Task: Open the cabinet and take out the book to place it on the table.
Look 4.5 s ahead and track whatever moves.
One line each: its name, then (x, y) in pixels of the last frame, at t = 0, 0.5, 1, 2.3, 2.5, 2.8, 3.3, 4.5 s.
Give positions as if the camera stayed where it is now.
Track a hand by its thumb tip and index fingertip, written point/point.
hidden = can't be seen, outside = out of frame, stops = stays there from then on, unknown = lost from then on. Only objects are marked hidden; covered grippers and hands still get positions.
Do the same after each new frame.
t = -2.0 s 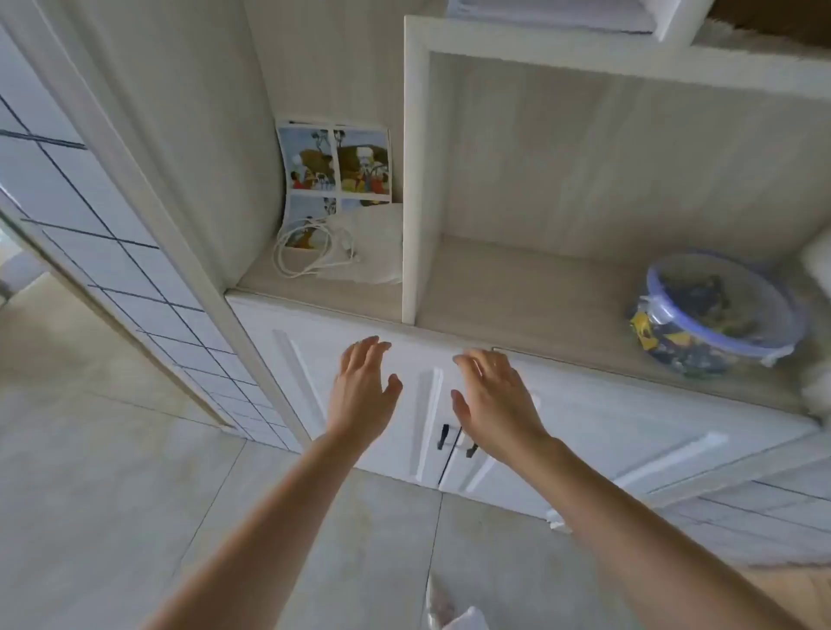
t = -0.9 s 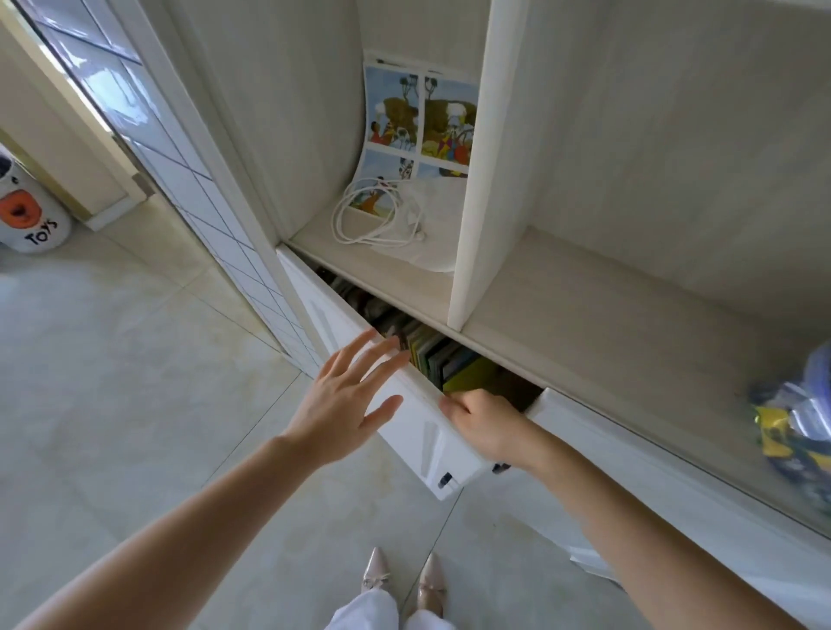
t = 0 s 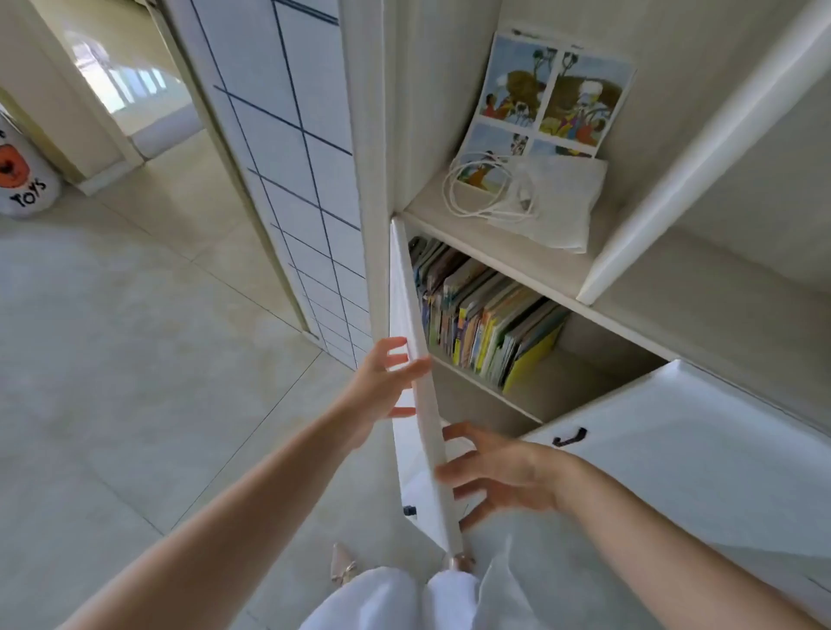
white cabinet door: (415, 409) (341, 370) (323, 359) (286, 334) stops
stack of books with yellow cover on top: (530, 348) (530, 348) (530, 348) (530, 348) (530, 348) (528, 342) (532, 348) (514, 375)
left hand: (431, 357)/(410, 340) (301, 352)/(310, 342) (261, 320)/(267, 310) (497, 390)/(497, 370) (506, 386)/(497, 359) (507, 372)/(496, 350) (513, 380)/(500, 353) (508, 411)/(499, 389)
right hand: (433, 481)/(429, 442) (216, 430)/(268, 391) (170, 374)/(228, 360) (519, 350)/(528, 353) (512, 326)/(536, 327) (515, 337)/(536, 330) (520, 350)/(538, 336) (501, 394)/(511, 381)

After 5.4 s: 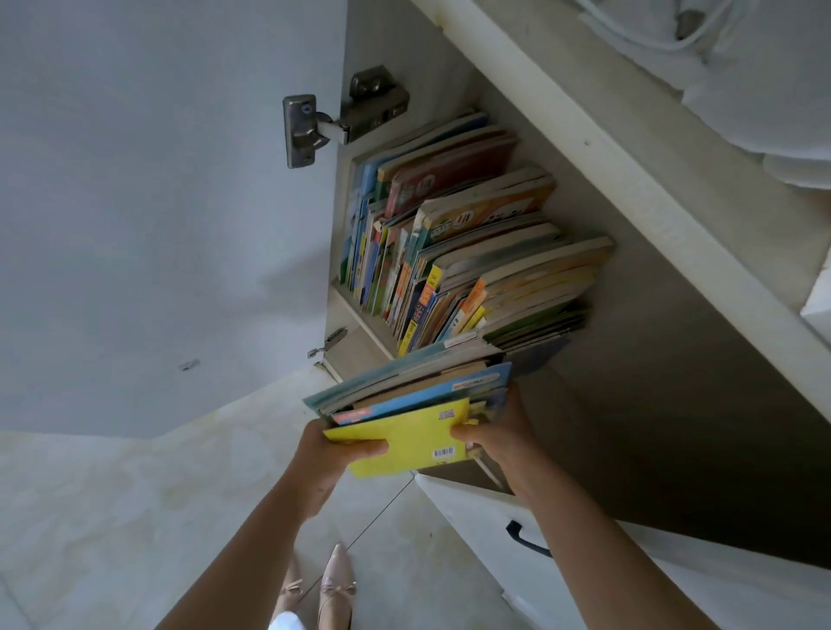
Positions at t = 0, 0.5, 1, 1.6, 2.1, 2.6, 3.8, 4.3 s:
stack of books with yellow cover on top: (413, 409) (389, 453) (325, 588) hidden hidden hidden hidden hidden
left hand: (388, 454)/(379, 412) (366, 481)/(365, 445) (260, 593)/(275, 529) unknown
right hand: (455, 442)/(472, 389) (434, 437)/(462, 389) (387, 535)/(415, 447) unknown

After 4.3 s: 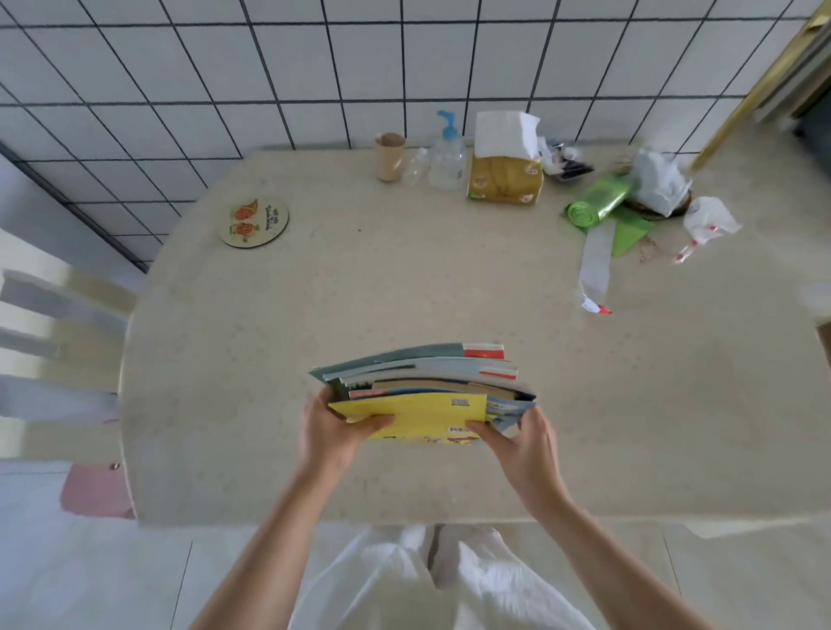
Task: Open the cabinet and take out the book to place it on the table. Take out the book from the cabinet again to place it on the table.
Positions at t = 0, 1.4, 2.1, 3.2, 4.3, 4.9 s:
stack of books with yellow cover on top: (422, 394) (422, 430) (408, 368) (395, 354) (395, 354) hidden
left hand: (398, 424)/(372, 394) (395, 455)/(371, 422) (384, 380)/(375, 368) (349, 372)/(343, 353) outside outside
right hand: (464, 425)/(489, 394) (447, 454)/(456, 413) (435, 361)/(440, 366) (456, 385)/(462, 372) outside outside

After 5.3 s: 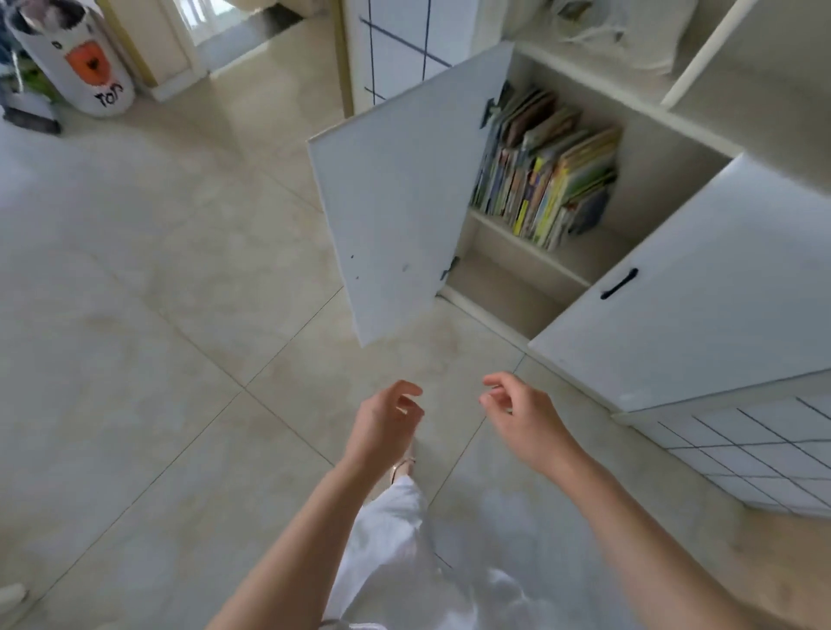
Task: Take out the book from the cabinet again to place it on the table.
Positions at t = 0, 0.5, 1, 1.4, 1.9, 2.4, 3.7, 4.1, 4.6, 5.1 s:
stack of books with blue cat cover on top: (578, 197) (578, 197) (578, 197) (578, 197) (584, 187) (589, 190) (554, 237) (533, 249) stops
left hand: (411, 413)/(424, 400) (510, 263)/(516, 259) (553, 223)/(552, 216) (559, 217)/(554, 202) (565, 210)/(556, 184) (569, 221)/(562, 202) (535, 249)/(532, 227) (527, 246)/(520, 231) (518, 256)/(512, 236) (511, 248)/(498, 224)
right hand: (484, 397)/(482, 385) (578, 254)/(574, 253) (596, 197)/(588, 201) (586, 170)/(589, 183) (576, 152)/(577, 179) (591, 171)/(581, 175) (584, 234)/(600, 215) (567, 229)/(576, 196) (569, 233)/(563, 215) (576, 251)/(566, 238)

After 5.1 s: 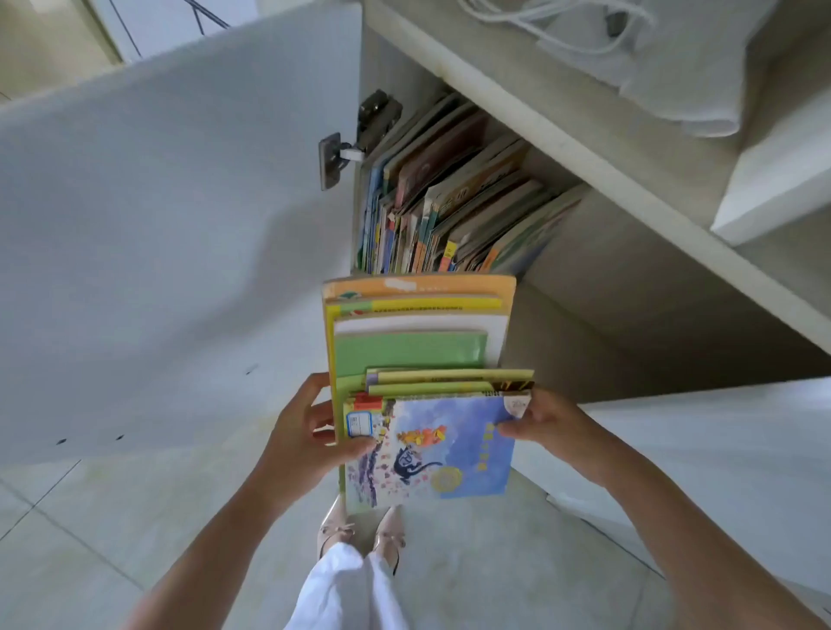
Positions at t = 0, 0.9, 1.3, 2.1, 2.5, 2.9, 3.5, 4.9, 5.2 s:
stack of books with blue cat cover on top: (426, 396) outside hidden hidden hidden hidden hidden hidden hidden
left hand: (376, 454)/(357, 389) outside unknown
right hand: (503, 434)/(486, 403) outside outside unknown

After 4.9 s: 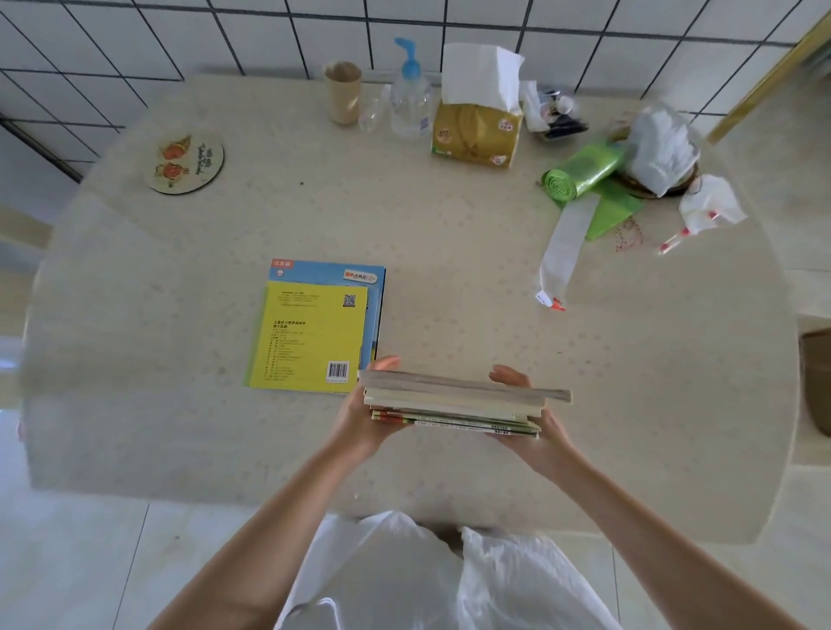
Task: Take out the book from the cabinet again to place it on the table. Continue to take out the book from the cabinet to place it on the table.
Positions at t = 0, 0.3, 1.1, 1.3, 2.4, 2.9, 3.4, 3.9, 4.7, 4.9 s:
stack of books with blue cat cover on top: (457, 403) (461, 390) (341, 315) (315, 324) (313, 316) (306, 320) (306, 320) hidden hidden hidden
left hand: (422, 426)/(404, 371) (408, 414)/(400, 384) (294, 353)/(282, 317) (274, 344)/(266, 323) (264, 332)/(260, 328) (300, 323)/(289, 290) (481, 519)/(500, 501) outside outside outside
right hand: (481, 432)/(492, 384) (488, 413)/(508, 409) (380, 342)/(393, 313) (346, 338)/(361, 325) (329, 348)/(360, 333) (385, 371)/(414, 342) (510, 592)/(531, 564) outside outside outside

